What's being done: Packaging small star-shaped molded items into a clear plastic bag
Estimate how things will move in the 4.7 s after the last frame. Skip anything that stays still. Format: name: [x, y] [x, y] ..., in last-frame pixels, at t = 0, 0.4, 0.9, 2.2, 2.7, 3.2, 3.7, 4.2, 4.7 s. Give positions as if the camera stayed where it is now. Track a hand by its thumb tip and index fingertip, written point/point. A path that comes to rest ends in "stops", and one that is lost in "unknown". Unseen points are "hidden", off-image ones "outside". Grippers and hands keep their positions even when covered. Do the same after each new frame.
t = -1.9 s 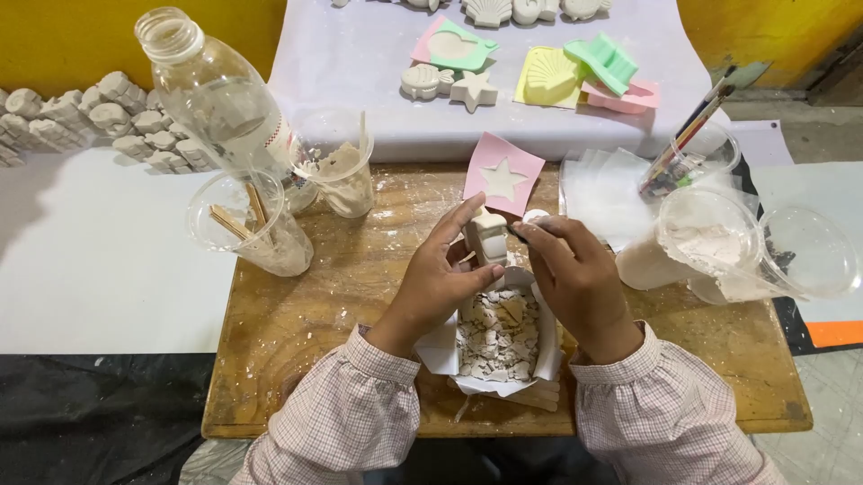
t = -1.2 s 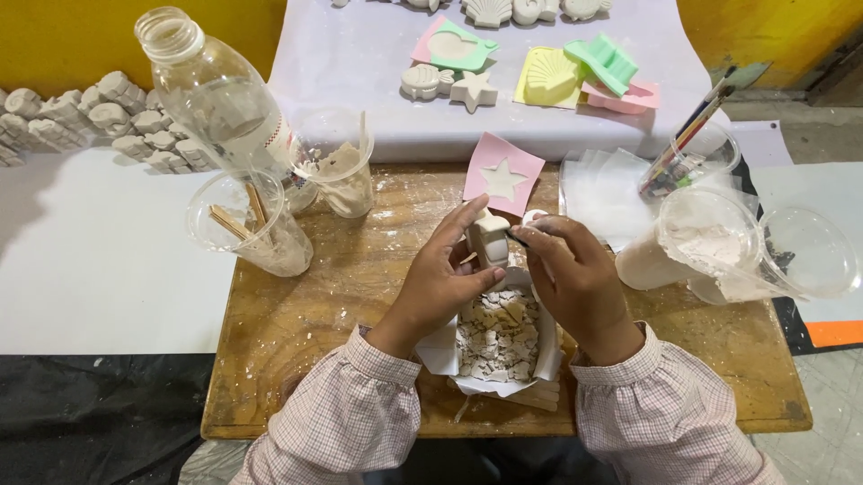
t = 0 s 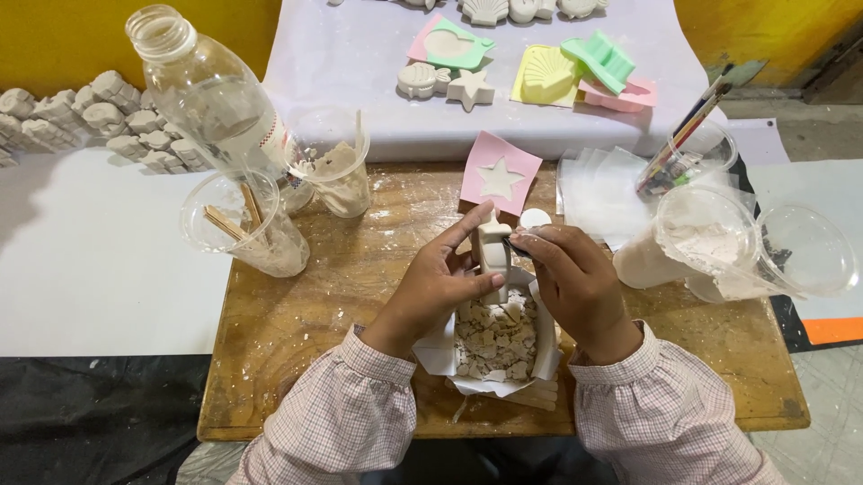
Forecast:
dolphin-shaped plaster cast: [494, 256] [493, 256] [482, 246] [478, 241] [473, 235] [461, 229] [464, 232] [463, 231] [458, 227]
small dark sandpaper piece: [512, 242] [515, 246] [515, 241] [504, 253] [502, 260] [496, 270] [499, 263] [496, 264] [495, 270]
left hand: [506, 286]/[490, 203] [506, 290]/[491, 205] [495, 280]/[476, 201] [488, 262]/[463, 195] [489, 260]/[458, 189] [473, 252]/[439, 186] [476, 251]/[444, 184] [478, 254]/[445, 185] [472, 251]/[435, 186]
right hand: [526, 239]/[514, 237] [528, 237]/[516, 238] [531, 237]/[516, 234] [522, 253]/[499, 245] [522, 255]/[498, 253] [509, 268]/[492, 265] [517, 260]/[497, 255] [512, 264]/[494, 261] [511, 268]/[493, 266]

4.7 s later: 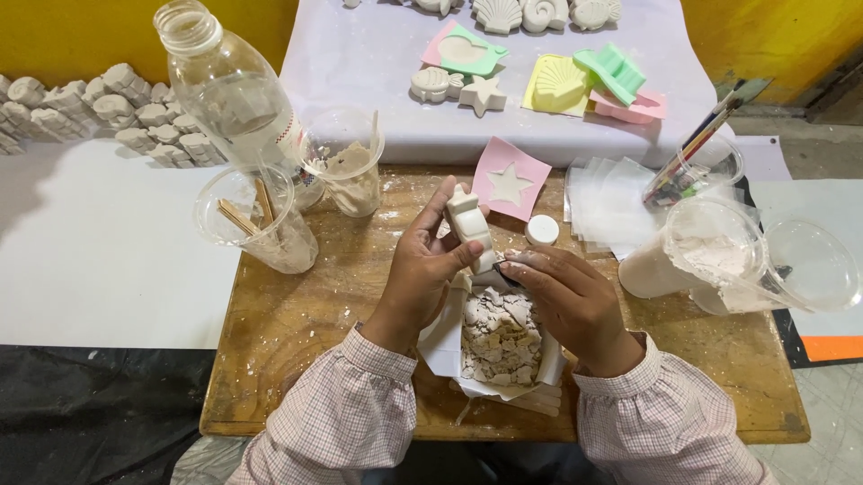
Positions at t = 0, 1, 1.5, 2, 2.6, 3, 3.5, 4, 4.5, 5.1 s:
dolphin-shaped plaster cast: [471, 230] [472, 232] [466, 231] [461, 230] [483, 263] [503, 273] [498, 270] [494, 264] stops
small dark sandpaper piece: [506, 273] [505, 267] [498, 273] [530, 252] [545, 249] [530, 251] [522, 254] [506, 262] [510, 267] [506, 274]
left hand: [484, 254]/[448, 189] [489, 251]/[450, 195] [469, 238]/[443, 189] [441, 217]/[457, 196] [472, 241]/[484, 228] [499, 252]/[511, 247] [492, 248]/[503, 240] [480, 242]/[488, 239] stops
right hand: [522, 273]/[504, 270] [518, 274]/[498, 263] [518, 272]/[496, 268] [548, 252]/[528, 248] [556, 250]/[545, 243] [544, 249]/[531, 241] [532, 259]/[519, 249] [519, 267]/[504, 262] [527, 266]/[511, 262] [517, 273]/[504, 267]

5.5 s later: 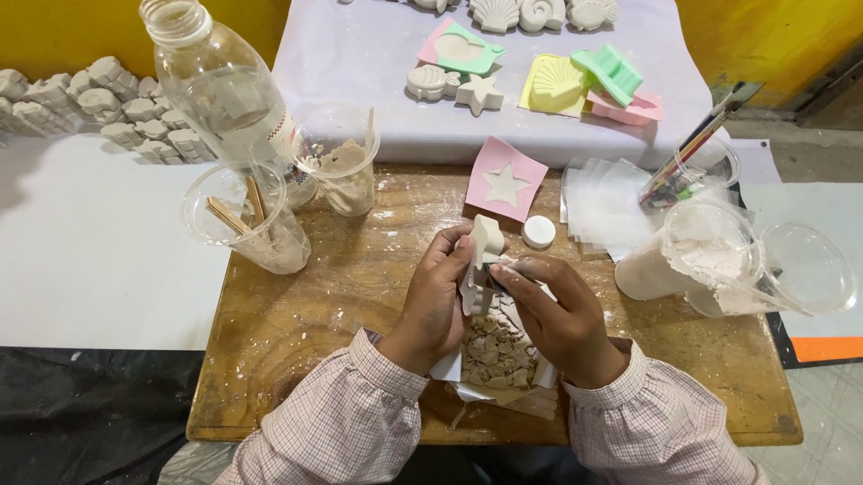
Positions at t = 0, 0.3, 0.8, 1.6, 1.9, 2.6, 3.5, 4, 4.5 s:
dolphin-shaped plaster cast: [481, 259] [479, 258] [480, 259] [487, 260] [474, 254] [468, 252] [474, 259] [484, 283] [496, 285]
small dark sandpaper piece: [492, 276] [486, 277] [487, 281] [506, 281] [479, 290] [473, 299] hidden hidden hidden
left hand: [462, 235]/[469, 229] [463, 231]/[470, 228] [465, 237]/[468, 235] [468, 240]/[473, 233] [456, 235]/[460, 229] [448, 231]/[452, 229] [453, 224]/[484, 218] [497, 263]/[500, 234] [482, 243]/[513, 237]
right hand: [507, 279]/[490, 275] [504, 280]/[491, 275] [509, 275]/[494, 281] [525, 287]/[520, 287] [493, 302]/[481, 303] [489, 312]/[474, 315] [502, 282]/[516, 209] [486, 304]/[493, 241] [499, 301]/[508, 261]

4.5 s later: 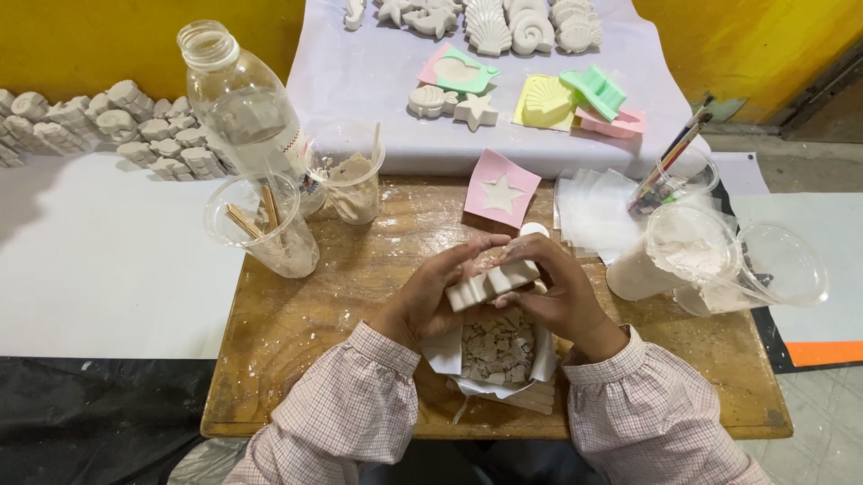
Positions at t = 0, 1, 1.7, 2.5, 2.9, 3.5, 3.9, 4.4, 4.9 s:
dolphin-shaped plaster cast: [494, 283] [506, 244] [475, 121] [426, 116] stops
paper box of plaster scraps: [495, 344] [495, 344] [495, 344] [495, 344] [495, 344] [495, 344] [495, 344] [480, 339] [323, 335]
popsicle stick mat: [531, 400] [531, 400] [531, 400] [531, 400] [531, 400] [531, 400] [531, 400] [503, 388] [402, 354]
left hand: [480, 242]/[509, 239] [488, 239]/[470, 210] [423, 201]/[439, 216] [428, 198]/[450, 214] [427, 195]/[449, 211] [417, 194]/[442, 208] [464, 215]/[464, 213] [418, 338]/[416, 311] [245, 348]/[240, 324]
right hand: [497, 299]/[505, 261] [523, 249]/[515, 228] [492, 120]/[493, 113] [432, 110]/[440, 97] [436, 107]/[442, 100] [469, 139]/[475, 125] [546, 242]/[543, 227] [538, 245]/[533, 232] [526, 251]/[525, 232]

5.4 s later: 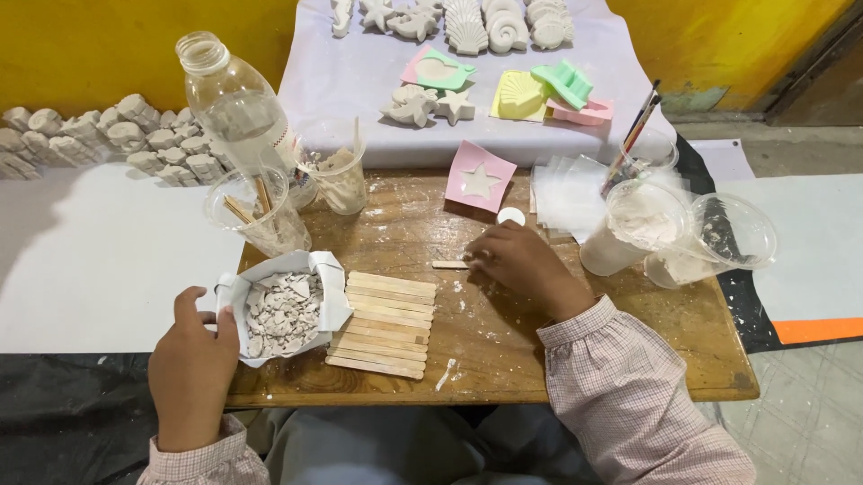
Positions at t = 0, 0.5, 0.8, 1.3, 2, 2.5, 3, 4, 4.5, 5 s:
single wooden popsicle stick: [465, 264] [448, 287] [437, 302] [238, 325] [236, 335] stops
plastic cup of plaster powder: [635, 225] [635, 225] [635, 225] [635, 225] [639, 224] [666, 271] [708, 306] [698, 301] stops
plastic cup with paintbrushes: [639, 162] [639, 162] [639, 162] [639, 162] [639, 162] [639, 162] [639, 162] [613, 164] [426, 185] [415, 206]
left hand: [227, 314]/[203, 294] [339, 335]/[346, 322] [427, 321]/[426, 312] [221, 359]/[220, 361] [615, 199]/[582, 183] [645, 257]/[637, 258] [690, 287]/[677, 269] [604, 160]/[613, 151] [419, 211]/[417, 200] [405, 229]/[408, 217]
right hand: [473, 262]/[468, 254] [460, 268]/[459, 263] [447, 297]/[446, 293] [461, 262]/[454, 257] [467, 262]/[460, 257] [449, 270]/[446, 263] [455, 268]/[451, 264] [485, 228]/[490, 232] [558, 199]/[561, 184] [575, 188]/[567, 185]

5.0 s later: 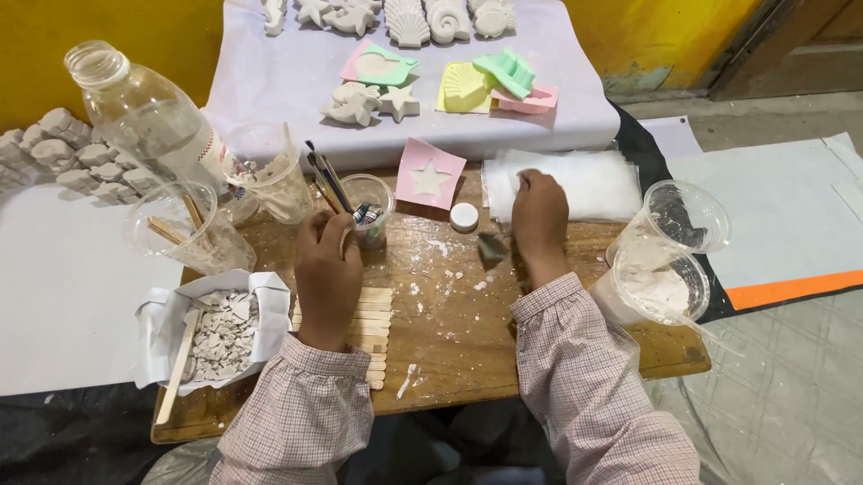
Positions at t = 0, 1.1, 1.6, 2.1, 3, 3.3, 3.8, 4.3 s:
clear plastic bag: [560, 187] [458, 301] [415, 302] [428, 315] [449, 323] [445, 338] [442, 329] [433, 328]
star-shaped plaster cast: [398, 101] [398, 101] [398, 101] [398, 101] [398, 101] [396, 98] [408, 75] [436, 164]
left hand: [353, 236]/[353, 223] [429, 315]/[453, 237] [428, 264]/[404, 229] [416, 267]/[414, 236] [434, 304]/[433, 291] [438, 311]/[434, 297] [432, 293]/[428, 281] [420, 272]/[412, 273]
right hand: [525, 179]/[518, 176] [495, 218]/[489, 195] [434, 238]/[432, 228] [433, 245]/[426, 252] [384, 121]/[399, 75] [390, 115]/[398, 70] [407, 98]/[415, 54] [433, 192]/[474, 140]

